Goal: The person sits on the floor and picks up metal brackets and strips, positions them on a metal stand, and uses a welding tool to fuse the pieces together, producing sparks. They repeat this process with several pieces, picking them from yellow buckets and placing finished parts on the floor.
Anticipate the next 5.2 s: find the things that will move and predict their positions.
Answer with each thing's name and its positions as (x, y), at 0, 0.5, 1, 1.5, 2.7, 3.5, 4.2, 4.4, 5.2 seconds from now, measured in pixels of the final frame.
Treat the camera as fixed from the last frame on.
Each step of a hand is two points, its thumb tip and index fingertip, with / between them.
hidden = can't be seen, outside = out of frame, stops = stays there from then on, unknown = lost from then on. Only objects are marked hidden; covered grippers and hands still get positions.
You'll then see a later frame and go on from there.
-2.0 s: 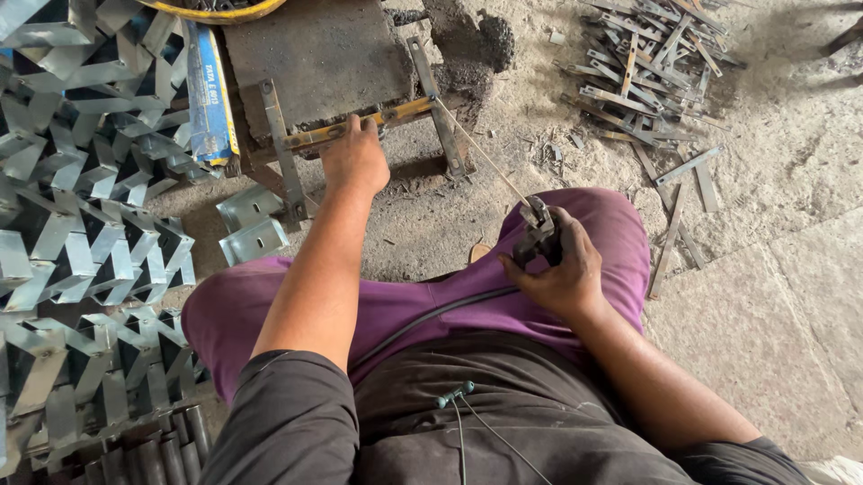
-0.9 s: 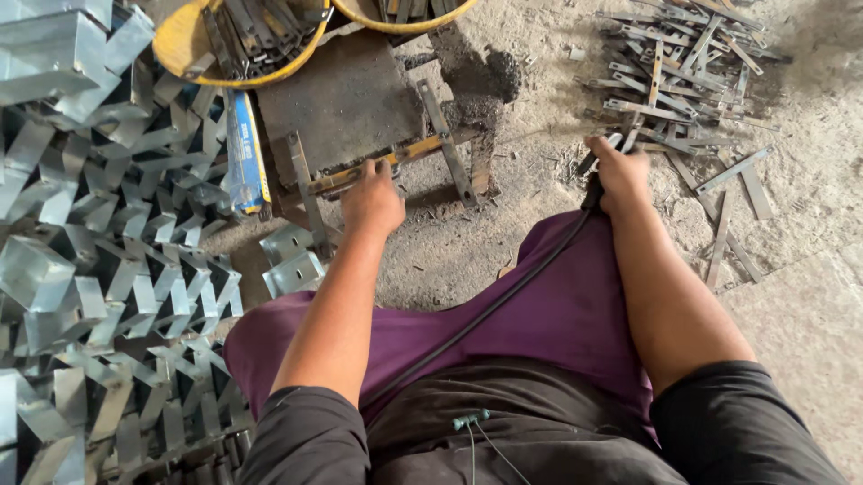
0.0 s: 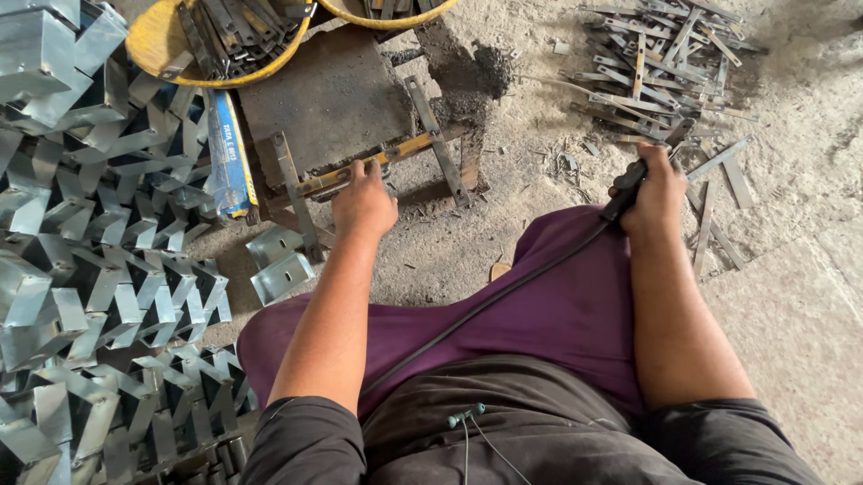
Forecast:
black welding electrode holder: (636, 175) (651, 183) (646, 181) (594, 216) (596, 203) (618, 195) (627, 190) (598, 183) (275, 360)
right hand: (645, 147)/(640, 153) (675, 153)/(658, 156) (609, 192)/(641, 177) (556, 240)/(589, 220) (563, 229)/(590, 194) (595, 206)/(612, 176) (601, 191)/(627, 160) (557, 206)/(591, 165) (301, 383)/(260, 341)

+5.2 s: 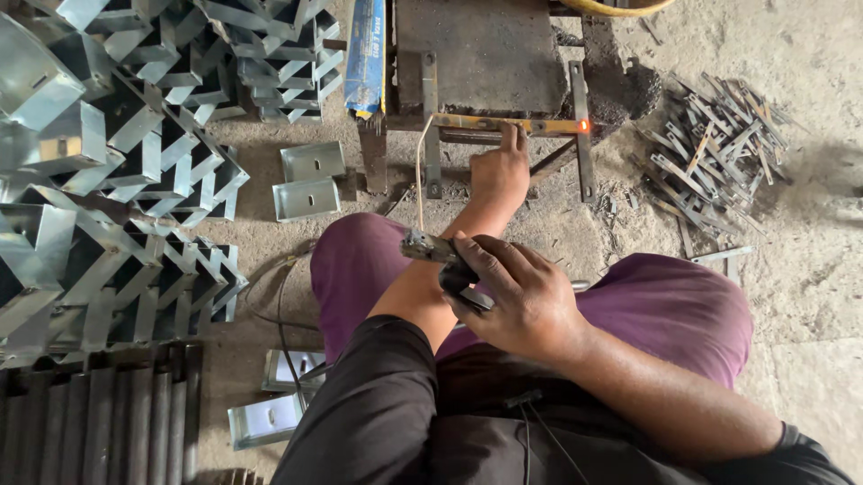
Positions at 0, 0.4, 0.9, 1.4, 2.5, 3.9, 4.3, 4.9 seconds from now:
black welding electrode holder: (449, 261) (441, 256) (439, 254) (442, 256) (436, 263) (666, 173) (698, 207) (677, 217)
left hand: (515, 159)/(510, 125) (521, 159)/(517, 122) (521, 154)/(520, 119) (529, 157)/(528, 121) (527, 153)/(524, 119) (509, 163)/(511, 131) (516, 130)/(511, 127) (496, 122)/(494, 124)
right hand: (454, 296)/(460, 235) (441, 291)/(449, 227) (440, 290)/(448, 224) (445, 292)/(448, 227) (445, 296)/(441, 231) (629, 165)/(652, 143) (746, 197)/(712, 184) (707, 199)/(687, 201)

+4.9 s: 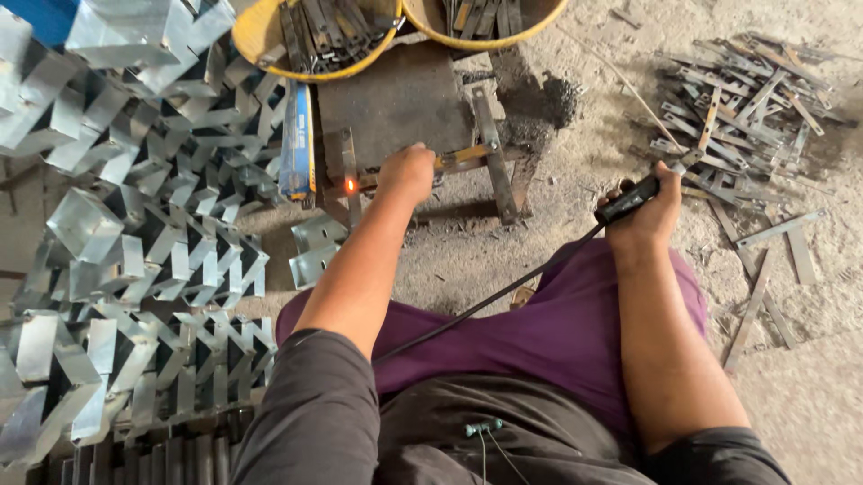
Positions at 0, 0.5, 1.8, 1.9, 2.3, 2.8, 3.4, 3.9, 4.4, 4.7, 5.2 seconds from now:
black welding electrode holder: (641, 193) (565, 181) (545, 186) (543, 187) (543, 188) (540, 190) (550, 182) (603, 164) (548, 193) (530, 198) (526, 194)
H-shaped metal strip bracket: (421, 166) (359, 107) (357, 104) (357, 104) (358, 101) (352, 100) (356, 102) (352, 91) (341, 128) (352, 122) (363, 114)
left hand: (422, 166)/(425, 166) (380, 116)/(380, 104) (380, 117)/(380, 108) (380, 116)/(379, 103) (381, 117)/(376, 105) (376, 113)/(375, 101) (379, 113)/(377, 106) (376, 96)/(375, 83) (374, 136)/(374, 144) (385, 127)/(382, 135) (395, 127)/(392, 128)
right hand: (663, 164)/(649, 172) (537, 208)/(575, 157) (521, 219)/(555, 161) (520, 222)/(553, 162) (518, 223)/(553, 165) (514, 223)/(547, 164) (521, 212)/(563, 160) (569, 181)/(606, 155) (525, 218)/(561, 164) (510, 225)/(544, 168) (506, 224)/(534, 168)

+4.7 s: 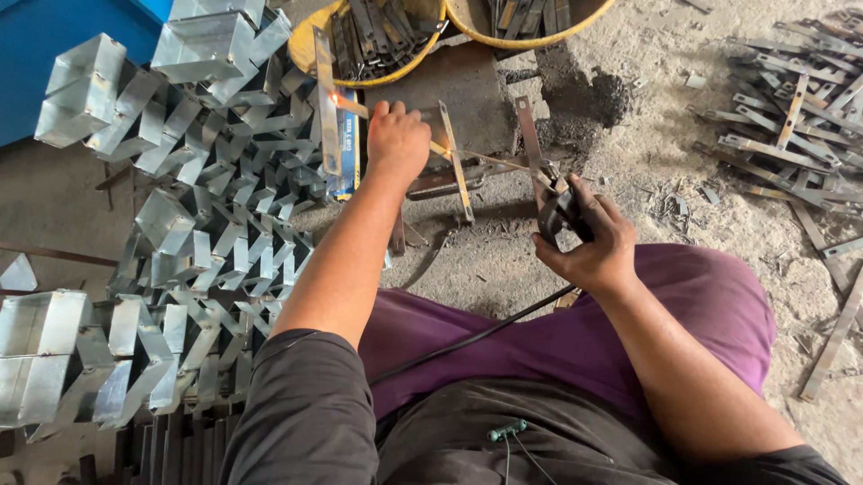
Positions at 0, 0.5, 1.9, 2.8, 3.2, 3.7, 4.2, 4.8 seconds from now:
black welding electrode holder: (561, 207) (555, 204) (561, 201) (833, 241) (778, 338) (800, 338) hidden hidden
H-shaped metal strip bracket: (391, 127) (402, 118) (404, 114) (392, 149) (560, 132) outside stops
left hand: (416, 134)/(415, 141) (427, 132)/(424, 133) (427, 131)/(427, 132) (418, 154)/(422, 150) (591, 152)/(615, 159) (617, 180)/(618, 155) (571, 254)/(572, 238) (594, 264)/(597, 245)
right hand: (539, 236)/(576, 175) (534, 235)/(563, 175) (540, 234)/(570, 173) outside/(845, 219) (797, 340)/(727, 334) (821, 340)/(815, 355) (793, 152)/(804, 153) (408, 104)/(422, 94)

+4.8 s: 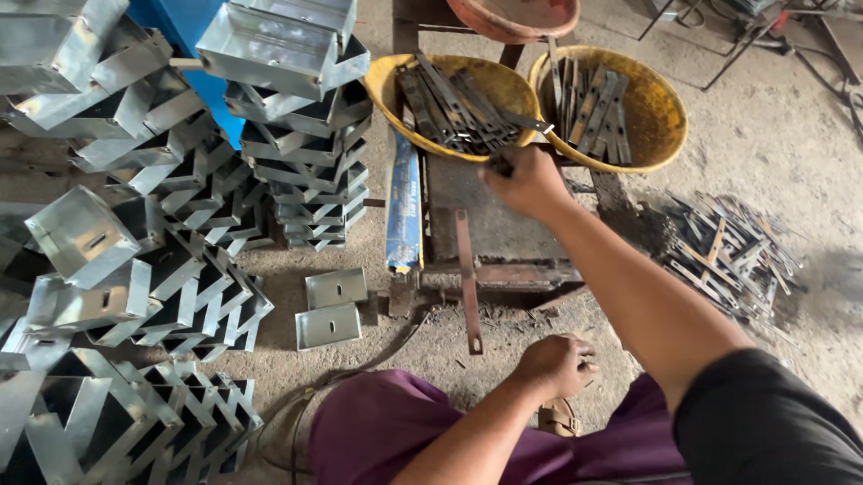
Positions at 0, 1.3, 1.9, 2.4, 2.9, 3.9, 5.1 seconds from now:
flat metal strip with holes: hidden hidden hidden hidden hidden (449, 114) (587, 259)
left hand: (596, 371)/(590, 353) (598, 362)/(591, 345) (603, 364)/(582, 354) (603, 365)/(596, 356) (606, 365)/(603, 346) (596, 369)/(589, 356) (531, 311)/(516, 312)
right hand: (483, 176)/(492, 171) (504, 139)/(505, 133) (457, 141)/(467, 127) (469, 137)/(493, 115) (470, 131)/(493, 119) (497, 138)/(496, 133) (626, 339)/(609, 333)

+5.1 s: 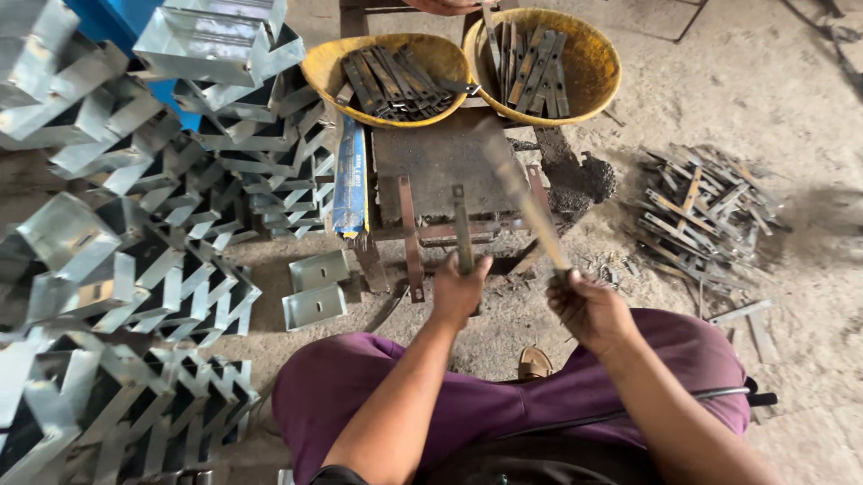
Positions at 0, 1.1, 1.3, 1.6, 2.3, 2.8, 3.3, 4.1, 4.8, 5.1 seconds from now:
flat metal strip with holes: (462, 232) (398, 219) (397, 218) (396, 218) (394, 230) stops
flat metal strip with holes: (529, 205) (559, 207) (563, 206) (566, 205) (555, 210) (555, 213) (562, 212) (531, 212) stops
left hand: (484, 261)/(476, 267) (410, 251)/(391, 236) (410, 251)/(391, 237) (409, 250)/(391, 234) (403, 278)/(371, 292) (416, 293)/(391, 298) (455, 293)/(424, 301) (475, 315)/(460, 314) stops
right hand: (573, 274)/(558, 271) (551, 267)/(548, 256) (554, 259)/(550, 244) (557, 257)/(553, 248) (552, 261)/(550, 246) (549, 260)/(552, 249) (563, 256)/(569, 241) (531, 251)/(540, 234) stops

